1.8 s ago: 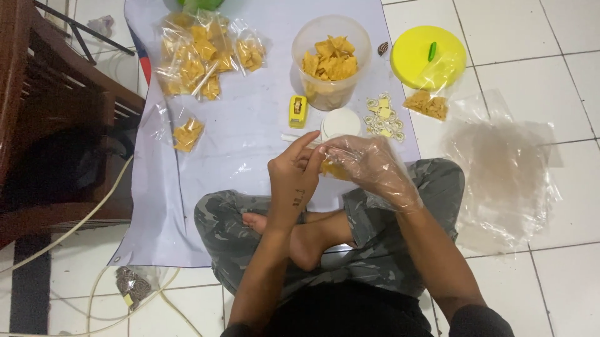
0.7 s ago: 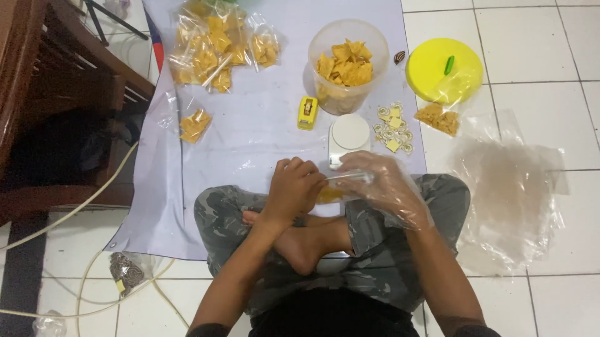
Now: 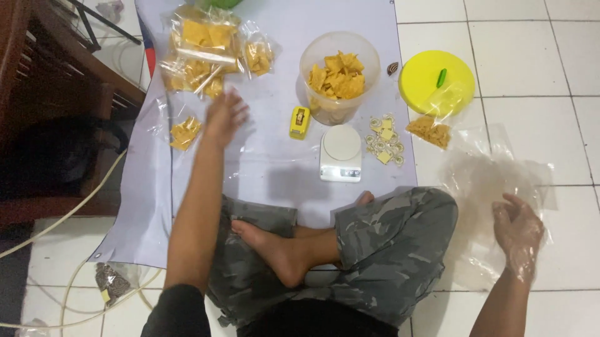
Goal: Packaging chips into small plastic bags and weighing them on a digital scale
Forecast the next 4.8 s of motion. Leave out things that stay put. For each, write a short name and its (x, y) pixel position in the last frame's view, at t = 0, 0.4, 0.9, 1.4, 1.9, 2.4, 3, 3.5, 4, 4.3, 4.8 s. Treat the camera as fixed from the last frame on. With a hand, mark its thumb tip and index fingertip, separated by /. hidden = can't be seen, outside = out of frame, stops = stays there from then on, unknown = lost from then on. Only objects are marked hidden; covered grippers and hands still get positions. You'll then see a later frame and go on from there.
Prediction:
small clear plastic bag: hidden hidden (507, 210) (369, 182) (333, 164) (325, 170) (306, 171) (284, 168) (280, 166) (278, 169) (289, 160)
left hand: (231, 91)/(235, 93) (294, 185)/(292, 177) (282, 181)/(282, 176) (322, 182)/(350, 163) (302, 176)/(304, 168) (285, 168)/(282, 172) (312, 190)/(304, 190) (283, 175)/(280, 177) (298, 176)/(299, 175) (299, 174)/(300, 170) (297, 163)/(292, 156)
right hand: (498, 210)/(506, 199) (472, 214)/(482, 222) (529, 213)/(526, 215) (410, 187)/(403, 185) (369, 166)/(363, 163) (357, 161)/(373, 145) (307, 172)/(307, 164) (320, 140)/(309, 135) (319, 81)/(329, 70) (319, 70)/(333, 63) (336, 86)/(335, 82)

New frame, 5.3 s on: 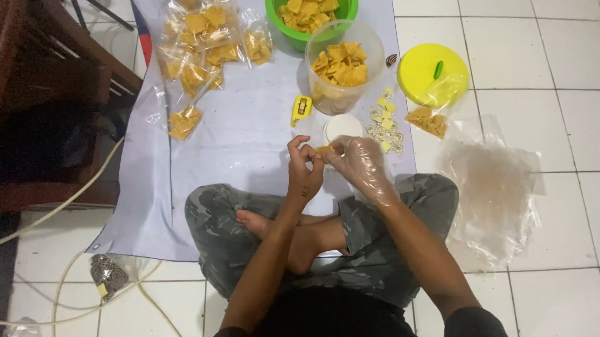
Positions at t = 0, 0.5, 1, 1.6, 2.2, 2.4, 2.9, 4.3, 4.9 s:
small clear plastic bag: (317, 150) (318, 152) (312, 149) (313, 145) (332, 149) (336, 160) (334, 160) (305, 167) (303, 168)
pinch of yellow chips: hidden hidden hidden (335, 45) (331, 136) (334, 150) (331, 154) hidden hidden
left hand: (317, 156)/(309, 137) (310, 159)/(303, 140) (314, 158)/(303, 136) (315, 155)/(300, 129) (323, 156)/(306, 115) (318, 159)/(306, 115) (319, 159)/(310, 117) (290, 170)/(296, 167) (285, 162)/(299, 164)
right hand: (323, 153)/(330, 153) (348, 141)/(345, 139) (327, 54)/(340, 57) (343, 53)/(339, 56) (338, 139)/(335, 125) (343, 155)/(339, 139) (337, 151)/(339, 144) (313, 131)/(311, 128) (339, 83)/(340, 72)

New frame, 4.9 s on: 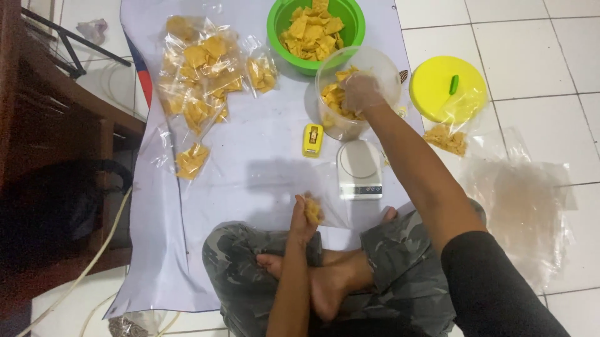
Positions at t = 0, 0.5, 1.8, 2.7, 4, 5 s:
small clear plastic bag: (314, 198) (311, 196) (311, 197) (313, 196) (303, 190) (312, 194)
pinch of yellow chips: hidden hidden hidden (359, 76) hidden (351, 175)
left hand: (295, 194)/(309, 194) (288, 190)/(303, 192) (285, 194)/(305, 196) (284, 189)/(304, 196) (275, 187)/(296, 189) (283, 195)/(304, 194)
right hand: (346, 103)/(347, 91) (360, 81)/(361, 78) (360, 76)/(360, 81) (367, 73)/(368, 75) (359, 71)/(359, 72) (363, 179)/(359, 164)

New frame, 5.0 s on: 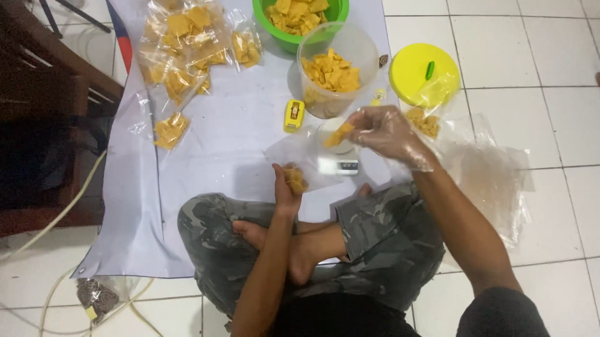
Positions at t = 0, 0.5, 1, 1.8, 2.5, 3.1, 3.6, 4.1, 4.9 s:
small clear plastic bag: (300, 166) (317, 170) (323, 173) (334, 169) (356, 144) (329, 130) (335, 136) stops
pinch of yellow chips: (339, 134) (349, 146) (322, 158) (318, 163) hidden hidden hidden hidden hidden
left hand: (272, 163)/(292, 165) (285, 170)/(307, 167) (314, 170)/(330, 161) (328, 169)/(336, 163) (336, 174)/(329, 163) (313, 169)/(313, 170) (318, 169)/(316, 168) (322, 171)/(313, 167) (324, 171)/(314, 169)
right hand: (350, 136)/(347, 124) (361, 152)/(366, 138) (343, 158)/(338, 149) (372, 134)/(365, 121) (377, 135)/(371, 128) (344, 133)/(337, 131) (354, 159)/(348, 153) (357, 160)/(349, 146) (354, 150)/(363, 137)

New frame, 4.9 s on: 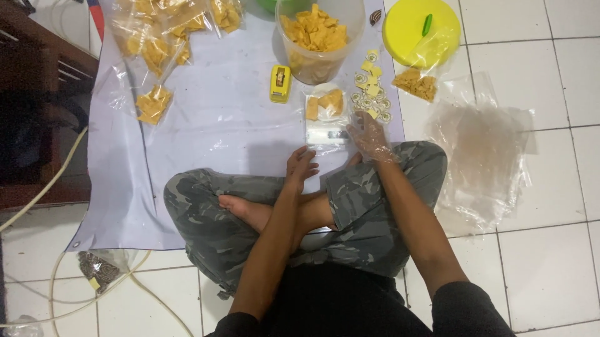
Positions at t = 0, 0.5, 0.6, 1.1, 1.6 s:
small clear plastic bag: (325, 111) (325, 111) (325, 111) (332, 143) (335, 151)
left hand: (314, 151)/(305, 149) (313, 151)/(306, 149) (313, 150)/(308, 150) (318, 139)/(323, 141) (311, 173)/(327, 140)
right hand: (346, 127)/(356, 113) (349, 131)/(357, 120) (349, 130)/(359, 116) (343, 135)/(341, 129) (384, 164)/(374, 165)

